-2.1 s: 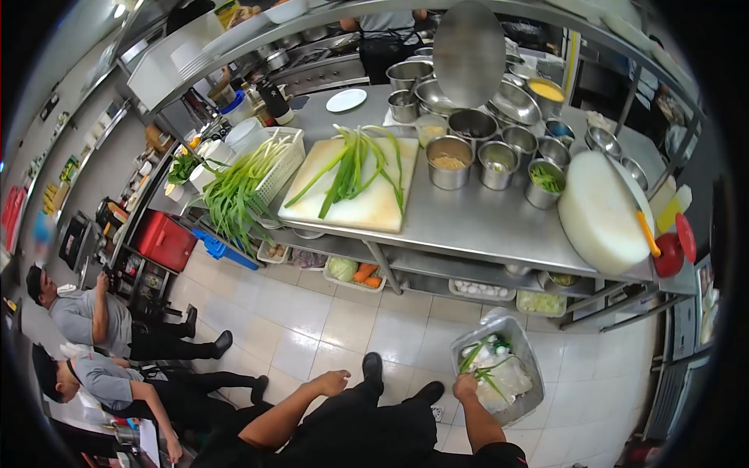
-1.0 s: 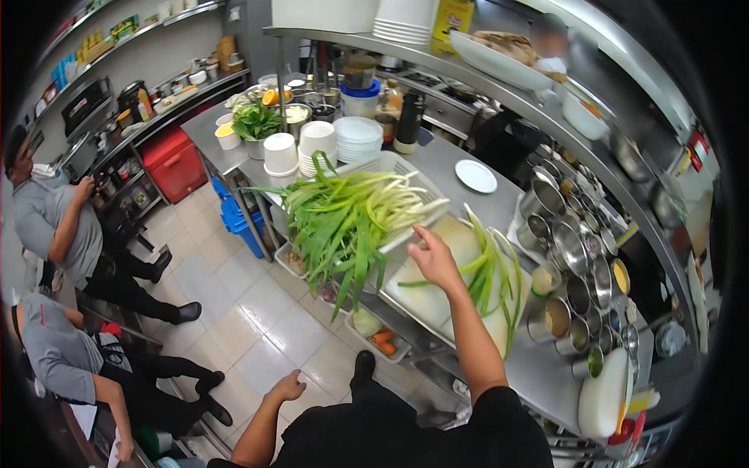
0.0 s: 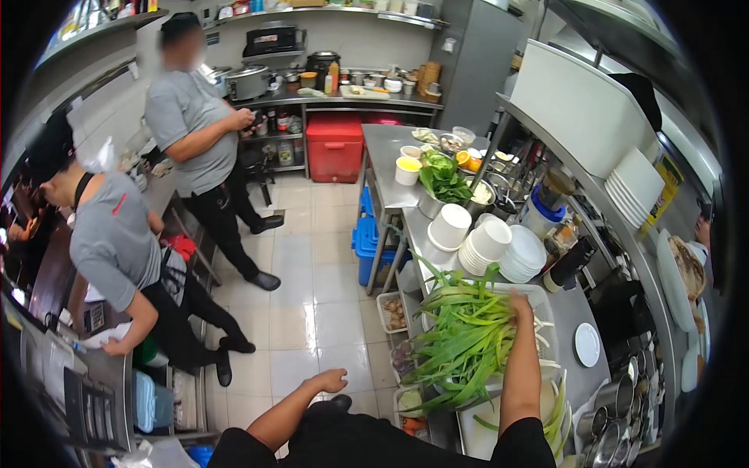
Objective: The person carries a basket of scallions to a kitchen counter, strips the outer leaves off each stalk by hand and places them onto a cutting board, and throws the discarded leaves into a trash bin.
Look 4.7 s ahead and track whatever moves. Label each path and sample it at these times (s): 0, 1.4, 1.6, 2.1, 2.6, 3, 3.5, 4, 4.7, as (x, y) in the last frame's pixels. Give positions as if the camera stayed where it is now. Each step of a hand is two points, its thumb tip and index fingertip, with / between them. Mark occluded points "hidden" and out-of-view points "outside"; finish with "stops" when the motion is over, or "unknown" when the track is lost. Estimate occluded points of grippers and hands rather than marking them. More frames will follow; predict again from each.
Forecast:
long scallion stalk: hidden (508, 305) (511, 295) (537, 322) (555, 343) (557, 356) (538, 307) (525, 303) (519, 301)
long scallion stalk: hidden hidden hidden hidden (491, 292) (537, 291) (539, 293) (523, 283) (513, 286)
left hand: (347, 382)/(345, 372) (359, 368)/(361, 361) (374, 336)/(378, 328) (515, 292)/(520, 284) (507, 298)/(507, 291) (548, 300)/(543, 299) (547, 309)/(547, 301) (540, 288)/(537, 288) (539, 280)/(533, 285)
right hand: (511, 289)/(523, 298) (514, 297)/(542, 303) (522, 300)/(546, 313) (566, 310)/(564, 309) (589, 335)/(584, 338) (599, 333)/(594, 324) (574, 276)/(562, 263) (525, 314)/(514, 316) (528, 309)/(511, 315)

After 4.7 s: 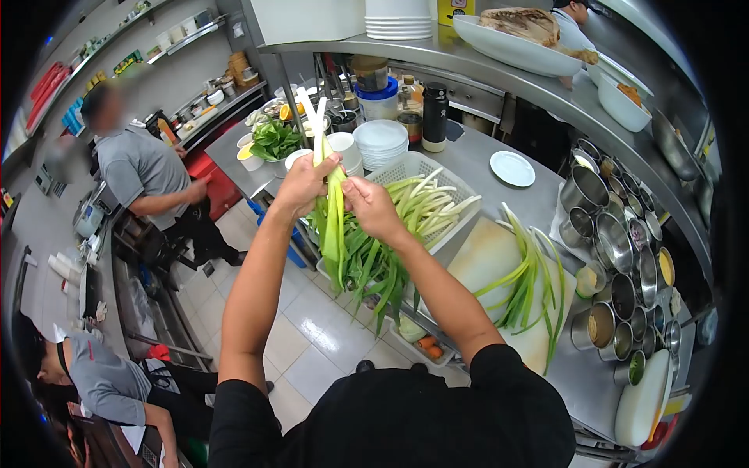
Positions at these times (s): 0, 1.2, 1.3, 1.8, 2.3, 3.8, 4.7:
long scallion stalk: (335, 185) (291, 169) (295, 171) (281, 174) (296, 182) (308, 198) (502, 281)
long scallion stalk: (320, 178) (271, 168) (272, 170) (264, 175) (288, 185) (297, 201) (497, 267)
green scallion leaves: hidden (350, 219) (353, 219) (339, 226) (320, 228) (341, 233) (592, 332)
left hand: (338, 155)/(340, 162) (271, 137)/(278, 142) (270, 141)/(277, 147) (254, 152)/(260, 153) (271, 166)/(276, 167) (286, 170)/(297, 172) (525, 276)/(518, 270)
right hand: (344, 184)/(341, 200) (355, 213)/(349, 219) (361, 208)/(354, 214) (342, 226)/(340, 228) (324, 243)/(334, 244) (341, 243)/(355, 236) (629, 305)/(624, 301)

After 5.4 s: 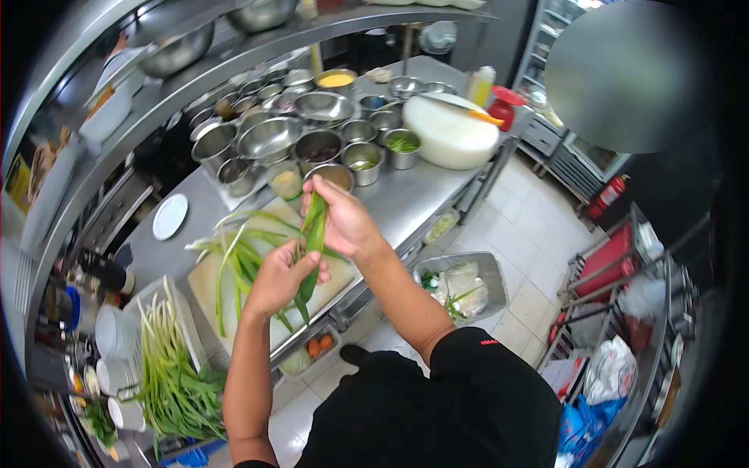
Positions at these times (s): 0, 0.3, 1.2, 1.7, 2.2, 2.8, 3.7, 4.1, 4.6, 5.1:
green scallion leaves: (314, 240) (408, 270) (501, 243) (397, 241) (396, 240) (291, 292) (274, 288) stops
left hand: (318, 253)/(322, 252) (403, 270)/(409, 272) (514, 267)/(506, 262) (423, 224)/(420, 227) (407, 238)/(417, 237) (293, 300)/(284, 290) (313, 433)/(314, 424) (341, 433)/(344, 426) (351, 429)/(358, 424) (377, 419)/(377, 416)
right hand: (318, 180)/(311, 190) (454, 207)/(439, 213) (521, 204)/(517, 207) (459, 240)/(445, 248) (457, 273)/(457, 282) (463, 276)/(471, 256) (412, 342)/(406, 339) (367, 386)/(356, 383) (388, 395)/(388, 399) (396, 400)/(393, 401)

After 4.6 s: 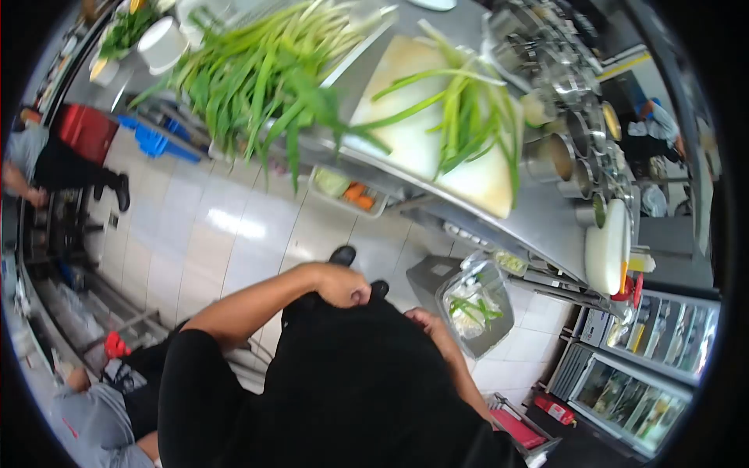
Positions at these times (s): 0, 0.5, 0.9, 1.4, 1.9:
left hand: (349, 304)/(358, 306) (381, 325)/(380, 321) (365, 326)/(355, 326) (375, 332)/(376, 324) (380, 328)/(382, 321)
right hand: (412, 319)/(403, 321) (406, 329)/(400, 325) (398, 335)/(389, 328) (396, 344)/(391, 336) (409, 348)/(400, 340)

